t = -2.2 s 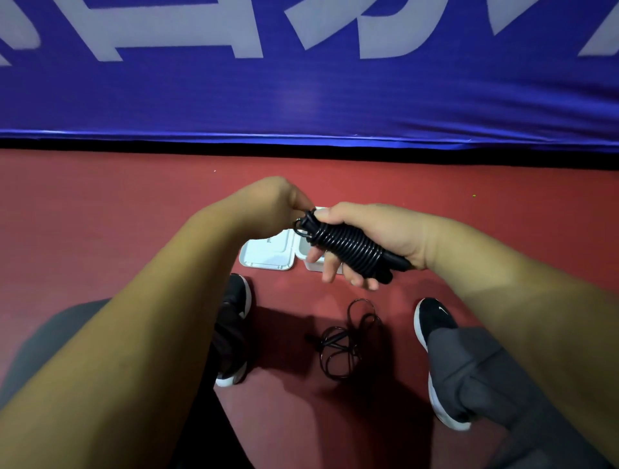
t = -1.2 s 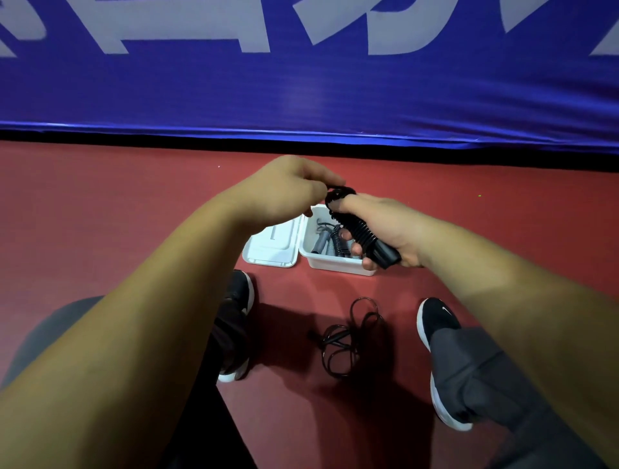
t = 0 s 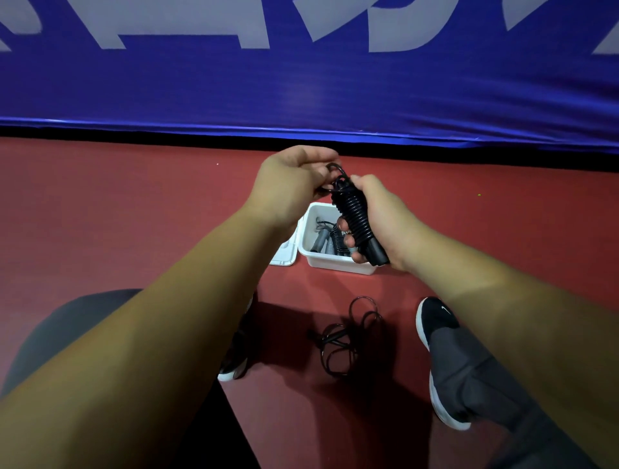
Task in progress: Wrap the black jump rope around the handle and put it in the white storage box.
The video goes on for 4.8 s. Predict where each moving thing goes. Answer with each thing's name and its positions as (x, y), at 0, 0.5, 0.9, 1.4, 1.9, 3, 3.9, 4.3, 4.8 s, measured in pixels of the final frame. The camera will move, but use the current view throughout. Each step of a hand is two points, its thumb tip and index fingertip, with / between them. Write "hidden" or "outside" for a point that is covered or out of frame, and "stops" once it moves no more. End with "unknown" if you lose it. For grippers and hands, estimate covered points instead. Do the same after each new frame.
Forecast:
black jump rope: (355, 215) (353, 219) (356, 223) (356, 227) (360, 228) (360, 237) (367, 231) (361, 234) (377, 232)
left hand: (320, 176)/(331, 161) (338, 171)/(340, 172) (333, 188)/(340, 182) (332, 196)/(337, 188) (327, 194)/(336, 192) (328, 205)/(334, 201) (331, 198)/(326, 188) (318, 205)/(323, 203) (332, 206)/(335, 204)
right hand: (350, 180)/(336, 206) (354, 189)/(331, 211) (354, 192)/(335, 216) (348, 170)/(329, 220) (349, 183)/(334, 218) (342, 204)/(329, 227) (341, 203)/(338, 225) (332, 204)/(330, 218) (344, 210)/(337, 228)

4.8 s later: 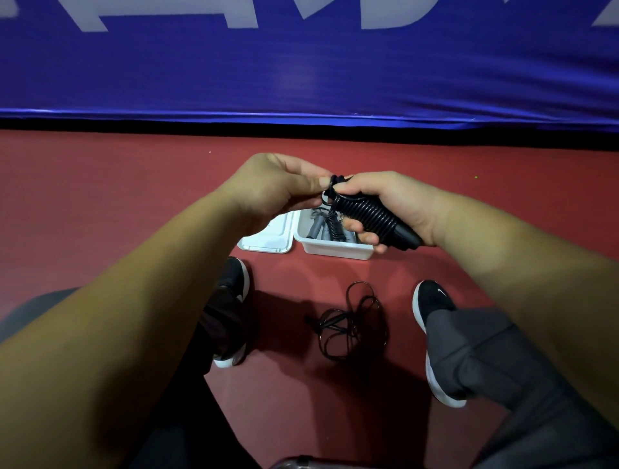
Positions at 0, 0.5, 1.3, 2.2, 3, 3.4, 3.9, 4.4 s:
black jump rope: (369, 214) (377, 229) (368, 219) (359, 185) (367, 218) (360, 212) (357, 206) (355, 222)
left hand: (323, 187)/(326, 185) (327, 209)/(332, 208) (334, 187)/(330, 193) (329, 158)/(324, 168) (319, 200)/(316, 210) (324, 194)/(321, 198) (318, 189)/(323, 183) (331, 221)/(338, 219)
right hand: (336, 191)/(329, 210) (337, 213)/(343, 228) (336, 182)/(334, 210) (341, 187)/(347, 176) (352, 217)/(358, 214) (343, 213)/(354, 201) (348, 202)/(356, 198) (355, 220)/(359, 223)

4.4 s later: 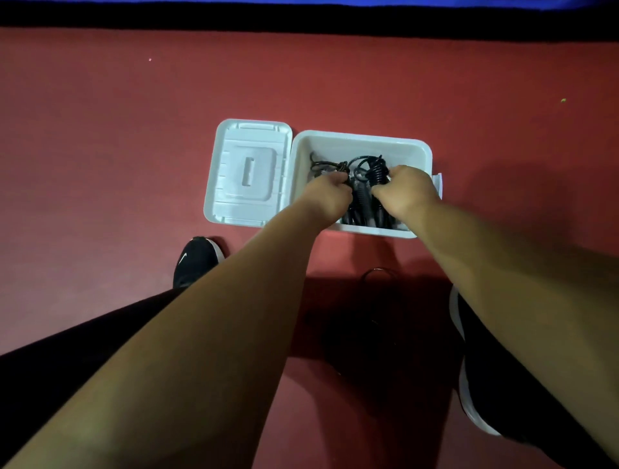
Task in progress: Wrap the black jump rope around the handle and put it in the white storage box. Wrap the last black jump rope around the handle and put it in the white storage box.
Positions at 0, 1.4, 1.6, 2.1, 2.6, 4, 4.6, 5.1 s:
black jump rope: (378, 188) (379, 202) stops
black jump rope with thin cord: (356, 321) (357, 301) (353, 286) (350, 281) (354, 282) (363, 297) (336, 287) (385, 347)
left hand: (343, 194)/(353, 188) (345, 327)/(326, 297) (334, 297)/(332, 288) (323, 282)/(315, 281) (321, 301)/(323, 291) (312, 322)/(310, 288) (334, 302)/(335, 305) (349, 408)/(334, 394)
right hand: (381, 188)/(386, 192) (375, 326)/(375, 307) (374, 301)/(369, 282) (384, 301)/(377, 297) (400, 297)/(430, 288) (376, 301)/(376, 301) (354, 308)/(348, 304) (369, 326)/(359, 319)

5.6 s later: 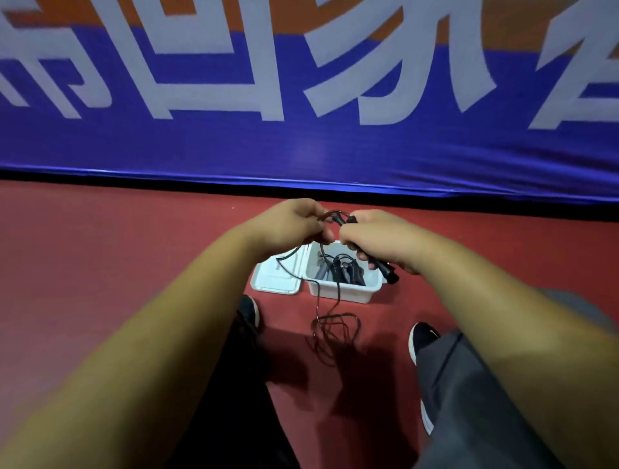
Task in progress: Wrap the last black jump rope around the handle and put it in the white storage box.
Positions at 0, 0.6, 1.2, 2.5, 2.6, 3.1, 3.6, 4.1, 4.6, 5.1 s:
black jump rope with thin cord: (353, 240) (343, 205) (346, 197) (353, 184) (349, 184) (346, 197) (361, 204) (365, 205) (359, 209) (354, 205)
left hand: (318, 227)/(326, 229) (324, 180)/(322, 188) (331, 172)/(329, 197) (335, 182)/(335, 183) (337, 179)/(334, 184) (338, 194)/(332, 187) (345, 190)/(343, 196) (350, 187)/(348, 196) (342, 194)/(339, 188) (335, 193)/(334, 189)
right hand: (341, 238)/(344, 241) (351, 212)/(338, 213) (348, 206)/(339, 209) (347, 197)/(343, 193) (342, 200)/(336, 192) (336, 216)/(341, 216) (340, 222)/(357, 229) (339, 225)/(340, 211) (337, 233)/(343, 220) (334, 234)/(340, 221)

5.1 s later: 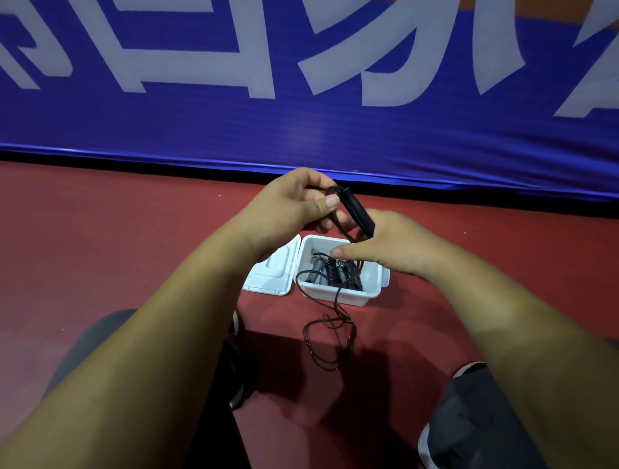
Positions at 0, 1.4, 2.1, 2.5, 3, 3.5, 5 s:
black jump rope with thin cord: (357, 217) (409, 181) (343, 244) (333, 281) (335, 267) (330, 255) (348, 237)
left hand: (332, 201)/(331, 195) (360, 239)/(364, 260) (311, 230)/(328, 225) (307, 242)/(342, 221) (327, 274)/(333, 267) (316, 247)/(318, 254) (333, 248)/(339, 257)
right hand: (331, 252)/(338, 234) (382, 175)/(368, 170) (337, 287)/(330, 285) (349, 322)/(334, 319) (348, 296)/(343, 282) (339, 279)/(337, 269) (345, 259)/(337, 255)

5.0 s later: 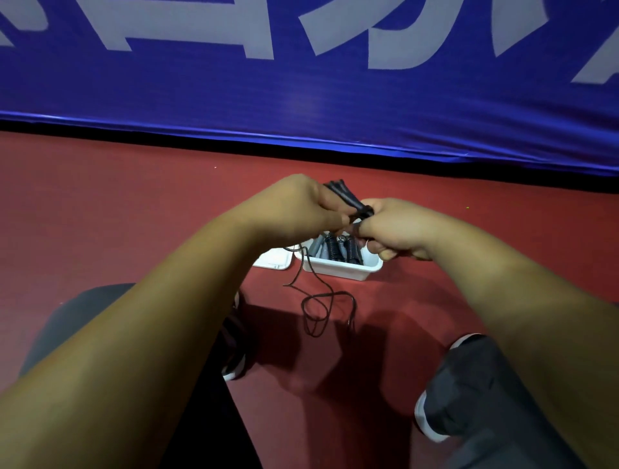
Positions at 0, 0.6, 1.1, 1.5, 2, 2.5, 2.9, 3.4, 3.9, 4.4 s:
black jump rope with thin cord: (356, 207) (357, 200) (361, 189) (366, 186) (373, 204) (373, 186) (373, 190) (369, 205) (379, 210) (366, 201)
left hand: (341, 217)/(348, 226) (357, 169)/(352, 193) (362, 168)/(343, 175) (368, 165)/(348, 179) (388, 194)/(379, 227) (355, 201)/(347, 226) (363, 210)/(344, 237) (343, 172)/(353, 171) (360, 181)/(368, 180) (349, 172)/(353, 176)
right hand: (352, 231)/(343, 226) (341, 225)/(346, 230) (341, 219)/(343, 209) (355, 214)/(354, 213) (379, 221)/(371, 237) (367, 221)/(353, 206) (367, 172)/(345, 200) (357, 194)/(344, 213) (370, 222)/(354, 240) (349, 217)/(349, 219)

